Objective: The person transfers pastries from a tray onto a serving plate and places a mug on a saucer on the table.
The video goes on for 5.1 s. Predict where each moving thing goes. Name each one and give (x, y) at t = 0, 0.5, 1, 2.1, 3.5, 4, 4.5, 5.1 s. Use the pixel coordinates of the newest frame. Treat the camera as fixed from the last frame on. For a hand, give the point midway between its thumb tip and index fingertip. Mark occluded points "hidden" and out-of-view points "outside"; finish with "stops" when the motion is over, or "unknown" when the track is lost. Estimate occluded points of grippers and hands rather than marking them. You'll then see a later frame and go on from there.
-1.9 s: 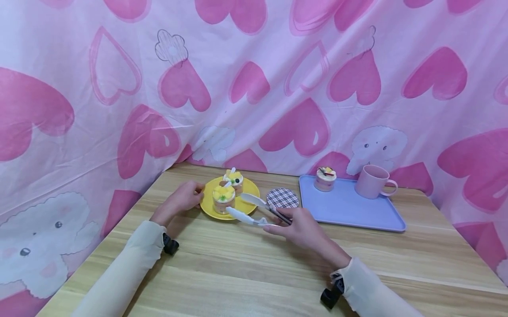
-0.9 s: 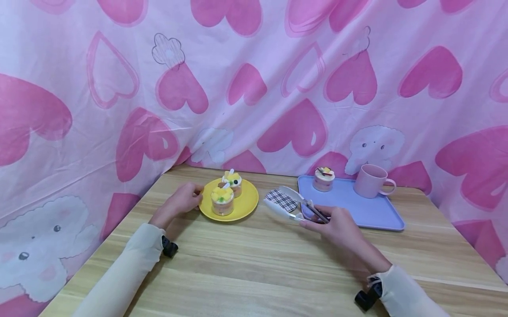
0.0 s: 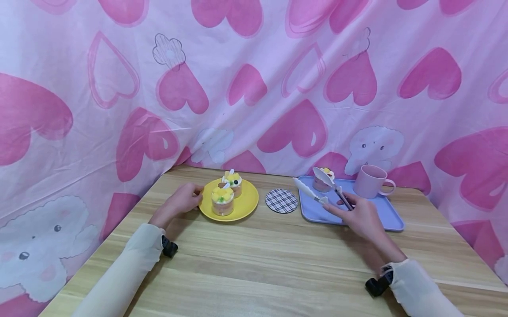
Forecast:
metal tongs with white tips: (329, 195) (337, 191) (344, 190) (343, 195) (342, 195) (340, 195) (335, 195) (328, 194)
round pastry with red, yellow and chocolate topping: (323, 180) (323, 180) (323, 180) (323, 180) (325, 179) (323, 178) (315, 179) (307, 181)
right hand: (333, 202) (340, 199) (348, 199) (345, 203) (344, 201) (344, 199) (340, 198) (333, 199)

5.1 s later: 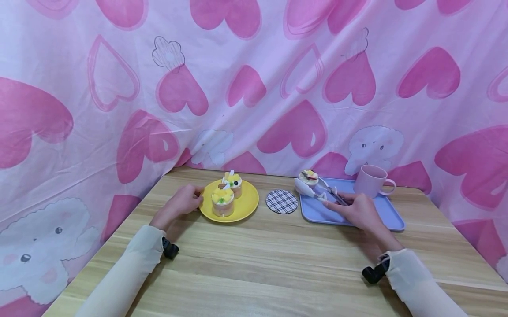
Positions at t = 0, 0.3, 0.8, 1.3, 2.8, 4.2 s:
metal tongs with white tips: (328, 195) (325, 196) (318, 198) (307, 201) (284, 206) (269, 206)
round pastry with red, yellow and chocolate topping: (307, 181) (303, 183) (296, 185) (286, 188) (262, 194) (246, 194)
right hand: (333, 199) (328, 200) (321, 204) (310, 208) (289, 211) (274, 209)

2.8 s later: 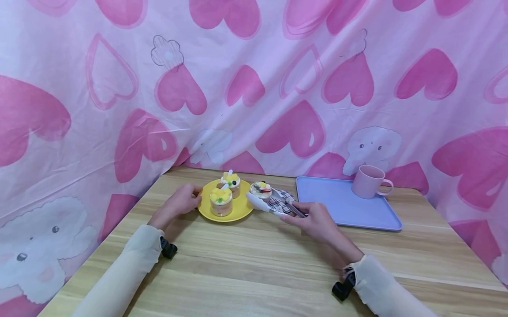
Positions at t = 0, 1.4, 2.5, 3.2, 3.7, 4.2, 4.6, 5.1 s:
metal tongs with white tips: (282, 206) (267, 206) (271, 205) (267, 207) (271, 205) (286, 194) (300, 186) (320, 184)
round pastry with red, yellow and chocolate topping: (260, 194) (245, 193) (242, 194) stops
right hand: (287, 211) (272, 209) (281, 210) (275, 210) (281, 209) (289, 198) (300, 193) (321, 188)

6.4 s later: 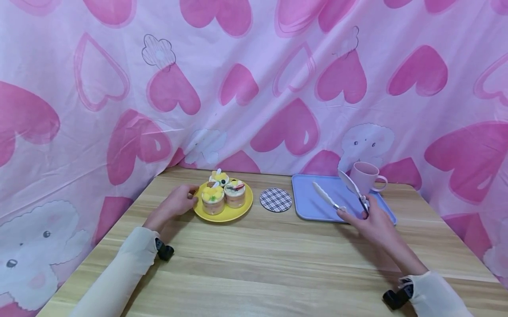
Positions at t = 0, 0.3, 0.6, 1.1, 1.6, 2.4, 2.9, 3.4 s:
metal tongs with white tips: (352, 204) (361, 208) (371, 215) (377, 219) stops
left hand: (197, 194) (197, 193) (197, 193) (197, 193) (197, 193) (197, 194) (197, 192) (195, 182)
right hand: (355, 206) (364, 209) (375, 215) (383, 218) (384, 223) (382, 224) (382, 222) (385, 217)

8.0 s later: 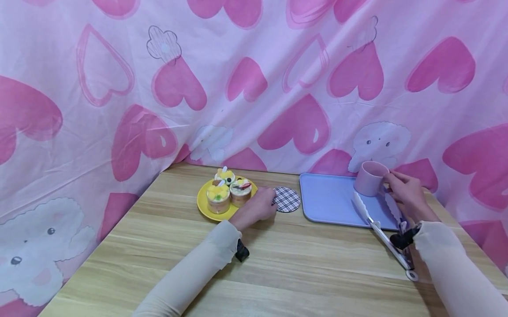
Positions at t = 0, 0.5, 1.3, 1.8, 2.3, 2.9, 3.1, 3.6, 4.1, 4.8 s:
pink mug: (372, 176) (371, 172) (348, 169) (334, 170) (321, 177) (307, 183) (302, 184) (295, 186) (292, 187) (288, 188)

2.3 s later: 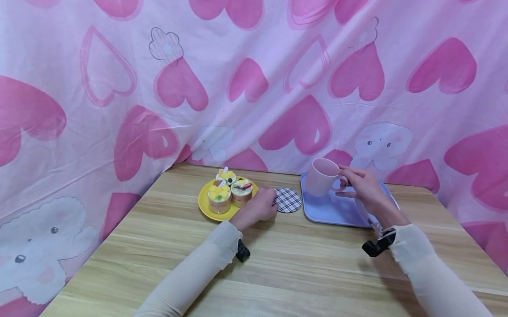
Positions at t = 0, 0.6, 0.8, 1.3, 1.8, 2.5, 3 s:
pink mug: (321, 177) (307, 183) (303, 185) (296, 187) (293, 188) (289, 188) (288, 188)
right hand: (340, 168) (325, 172) (320, 174) (313, 176) (309, 177) (304, 177) (302, 177)

